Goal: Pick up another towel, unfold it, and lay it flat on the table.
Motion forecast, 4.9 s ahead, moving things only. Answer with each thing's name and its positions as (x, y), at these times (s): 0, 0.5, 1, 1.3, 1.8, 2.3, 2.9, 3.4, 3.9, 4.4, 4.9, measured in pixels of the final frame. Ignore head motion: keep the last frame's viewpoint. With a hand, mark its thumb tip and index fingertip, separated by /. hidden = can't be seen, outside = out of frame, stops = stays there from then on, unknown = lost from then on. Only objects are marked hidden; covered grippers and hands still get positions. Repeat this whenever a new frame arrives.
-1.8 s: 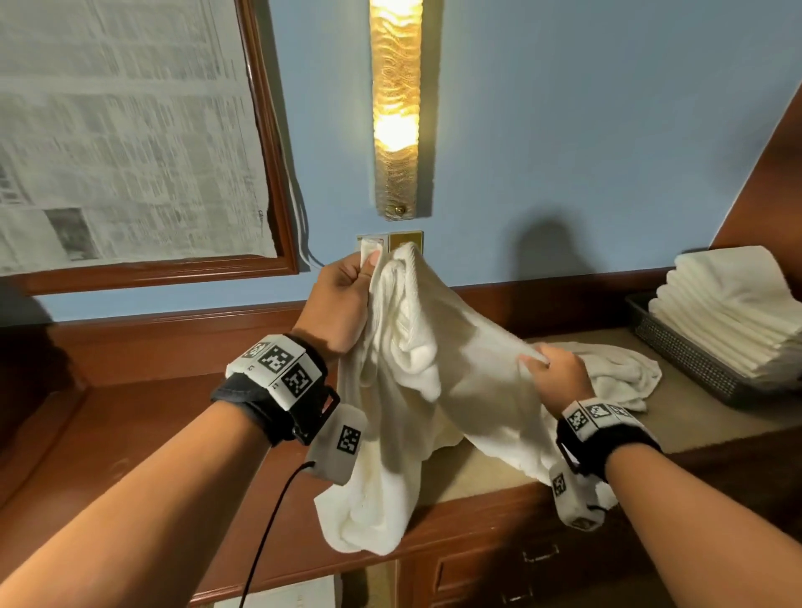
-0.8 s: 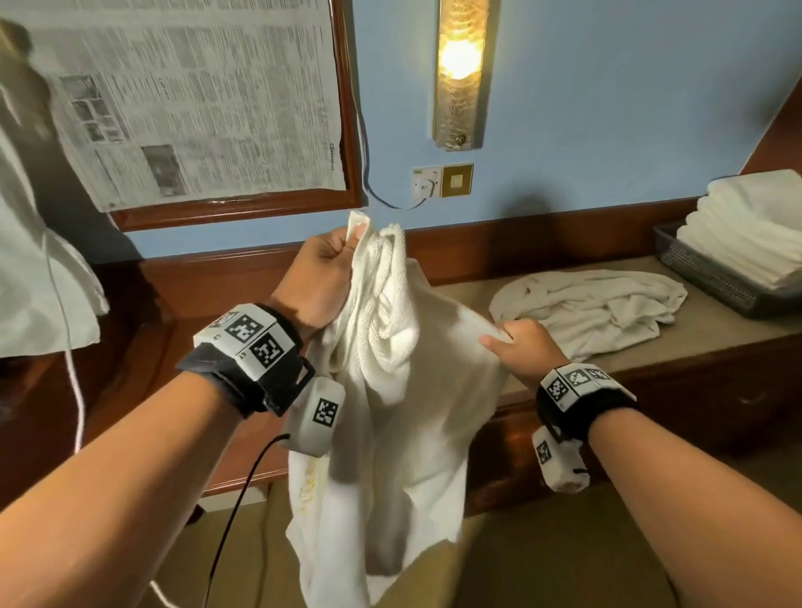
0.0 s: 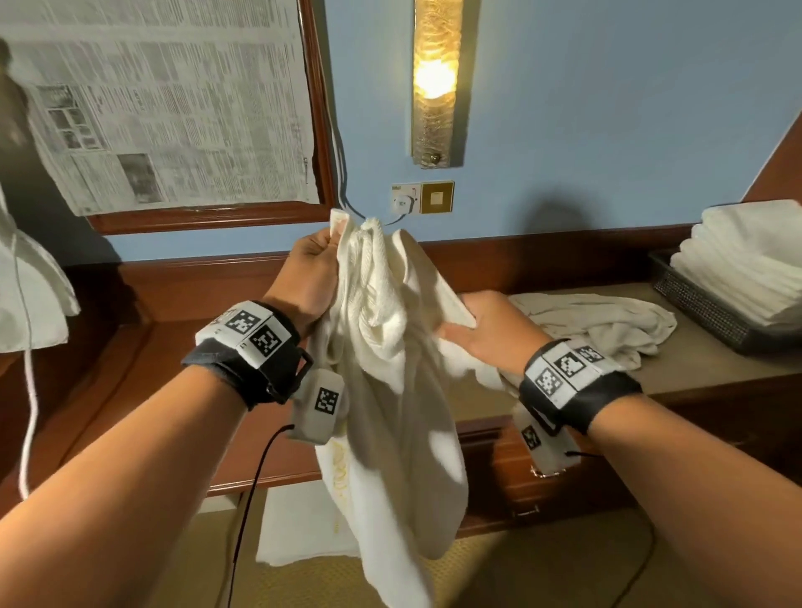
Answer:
white towel with gold hotel lettering: (395, 401) (394, 385) (393, 346) (249, 231) (243, 170) (252, 240) (299, 294) (291, 367) (287, 420) (301, 435) (283, 406)
left hand: (349, 223)/(369, 260) (347, 216)/(360, 245) (172, 51)/(212, 89) outside outside outside (262, 56)/(275, 94) (230, 154)/(245, 170) (111, 229)/(128, 237) (307, 271)/(312, 283) (235, 226)/(242, 243)
right hand: (436, 326)/(454, 332) (541, 323)/(542, 334) (362, 47)/(322, 34) outside outside outside (252, 21)/(280, 38) (337, 321)/(336, 322) (491, 417)/(491, 413) (300, 310)/(329, 338) (357, 383)/(359, 399)

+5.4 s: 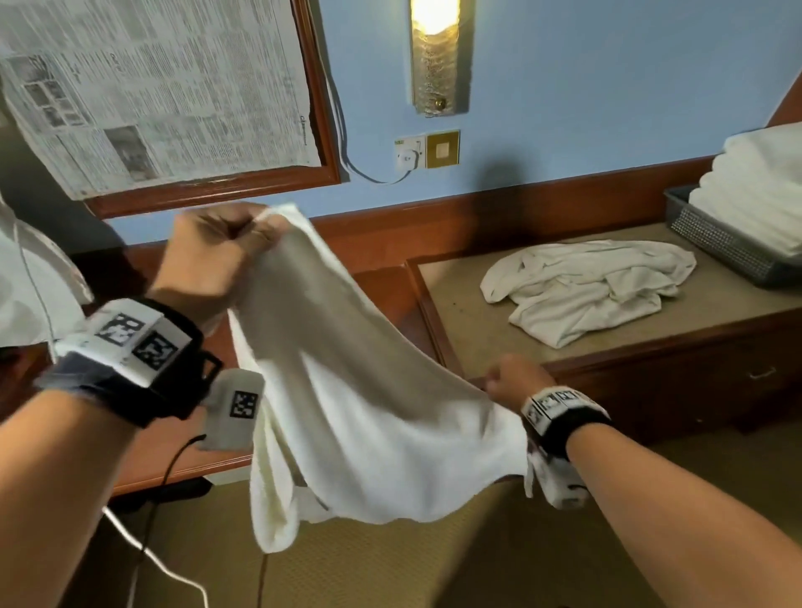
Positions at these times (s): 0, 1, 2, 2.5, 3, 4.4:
white towel with gold hotel lettering: (357, 401) (451, 375) (334, 383) (253, 348) (220, 363) (246, 432)
left hand: (281, 215)/(283, 228) (386, 293)/(389, 290) (305, 305)/(300, 311) (195, 353)/(221, 351) (152, 266)/(153, 277) (83, 389)/(88, 386)
right hand: (488, 385)/(488, 395) (403, 163)/(390, 163) (332, 248)/(329, 253) (246, 177)/(236, 172) (196, 200)/(202, 203) (338, 322)/(345, 323)

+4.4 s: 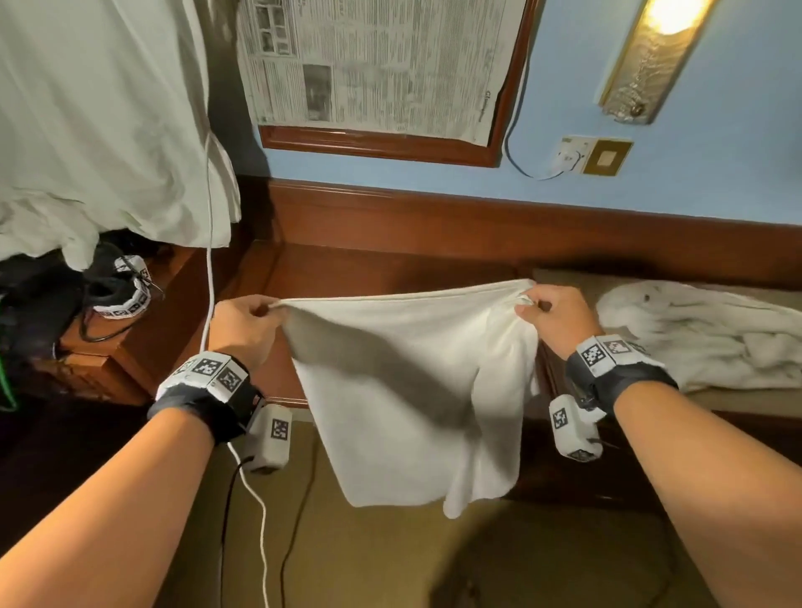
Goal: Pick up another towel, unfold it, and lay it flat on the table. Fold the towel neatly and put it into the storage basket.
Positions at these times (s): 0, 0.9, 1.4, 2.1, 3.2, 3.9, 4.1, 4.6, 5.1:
white towel with gold hotel lettering: (414, 389) (405, 432) (408, 323) (400, 335) (397, 320) (399, 315) (399, 310) (395, 314) (395, 323)
left hand: (284, 305)/(284, 303) (193, 377)/(199, 367) (211, 227)/(213, 212) (345, 343)/(327, 324) (347, 341)/(335, 316) (347, 355)/(331, 333) (346, 342)/(334, 318) (331, 398)/(318, 360) (279, 408)/(299, 389)
right hand: (520, 308)/(524, 312) (626, 412)/(636, 388) (602, 267)/(615, 249) (475, 347)/(484, 329) (457, 344)/(470, 325) (451, 366)/(465, 344) (449, 354)/(464, 333) (457, 406)/(473, 368) (507, 414)/(496, 403)

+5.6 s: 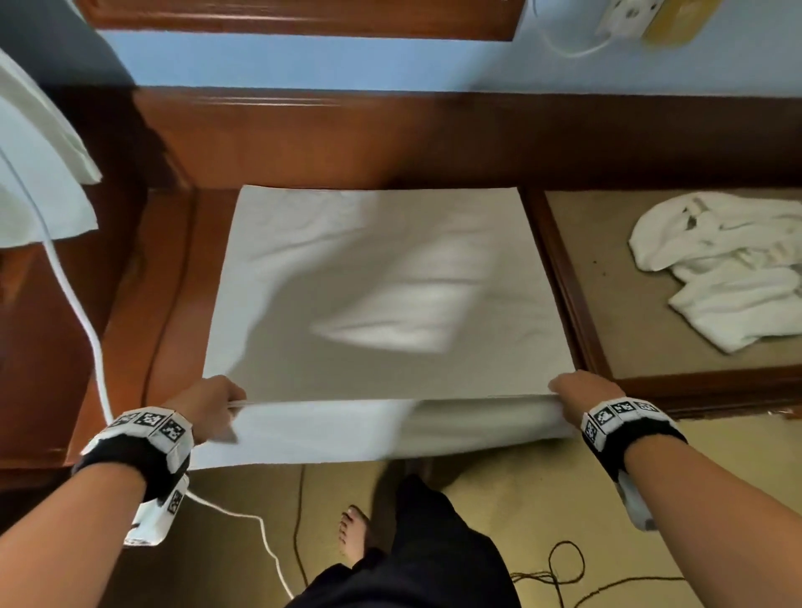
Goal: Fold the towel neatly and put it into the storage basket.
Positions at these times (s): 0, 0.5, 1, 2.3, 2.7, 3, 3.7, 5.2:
white towel with gold hotel lettering: (386, 320) (391, 290) (393, 278) (383, 309) (387, 309) (381, 315) (383, 329) (385, 381)
left hand: (217, 422)/(220, 424) (245, 303)/(242, 312) (261, 292)/(260, 263) (387, 381)/(375, 346) (290, 342)/(245, 320) (331, 375)/(305, 335) (307, 270)/(298, 260) (286, 451)/(284, 416)
right hand: (574, 396)/(561, 397) (555, 287)/(540, 293) (520, 269)/(513, 260) (448, 347)/(454, 312) (436, 358)/(439, 320) (454, 362)/(463, 322) (482, 276)/(479, 279) (520, 399)/(519, 382)

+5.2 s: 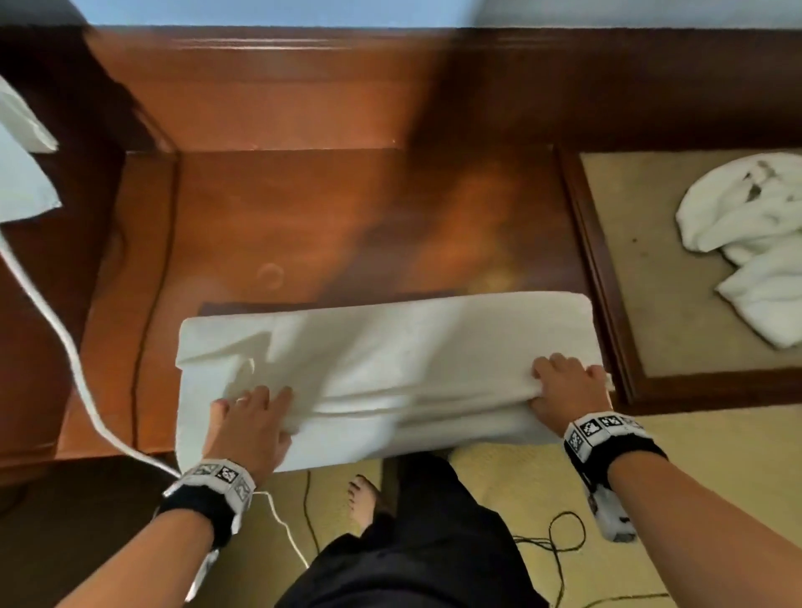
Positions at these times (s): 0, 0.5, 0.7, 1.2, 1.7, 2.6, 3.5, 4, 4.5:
white towel with gold hotel lettering: (391, 376) (385, 338) (382, 278) (389, 299) (391, 309) (373, 283) (369, 285) (368, 285) (435, 236)
left hand: (284, 452)/(281, 413) (308, 403)/(311, 348) (302, 311)/(308, 267) (314, 382)/(306, 340) (313, 399)/(307, 365) (320, 334)/(305, 301) (383, 303)/(349, 260) (374, 301)/(345, 261) (332, 308)/(326, 290)
right hand: (540, 399)/(539, 379) (524, 369)/(510, 325) (521, 294)/(503, 260) (556, 350)/(528, 305) (507, 359)/(474, 318) (392, 323)/(390, 288) (547, 275)/(565, 265) (535, 278)/(546, 268) (576, 143)/(577, 120)

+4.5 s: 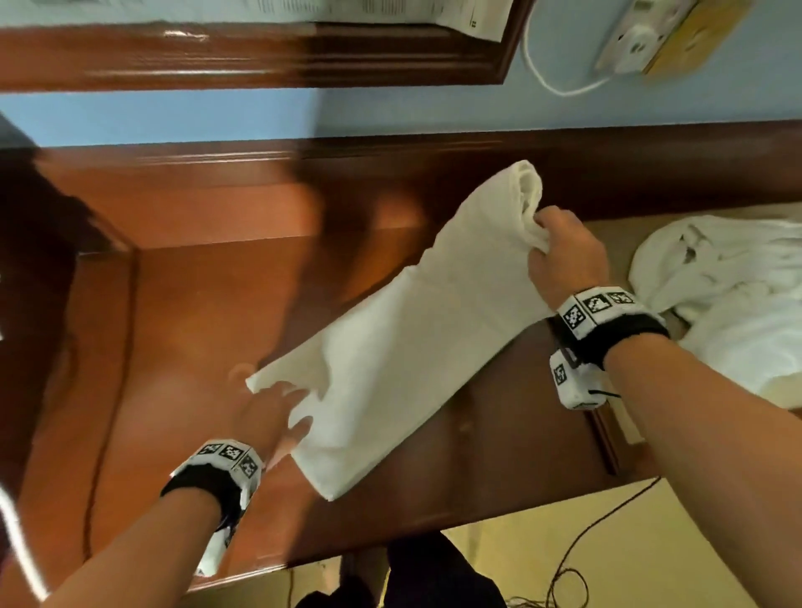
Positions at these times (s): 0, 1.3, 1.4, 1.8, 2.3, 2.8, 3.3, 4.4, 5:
white towel with gold hotel lettering: (414, 336) (416, 356) (417, 360) (419, 371) (418, 374) (529, 384) outside outside outside
left hand: (312, 415)/(304, 391) (342, 448)/(349, 424) (344, 444)/(349, 430) (378, 401)/(354, 376) (392, 418)/(377, 403) (504, 387)/(482, 357) outside outside outside
right hand: (539, 247)/(537, 226) (472, 456)/(463, 436) (482, 454)/(470, 440) (478, 422)/(488, 417) (450, 411)/(465, 407) (586, 397)/(608, 400) outside outside outside

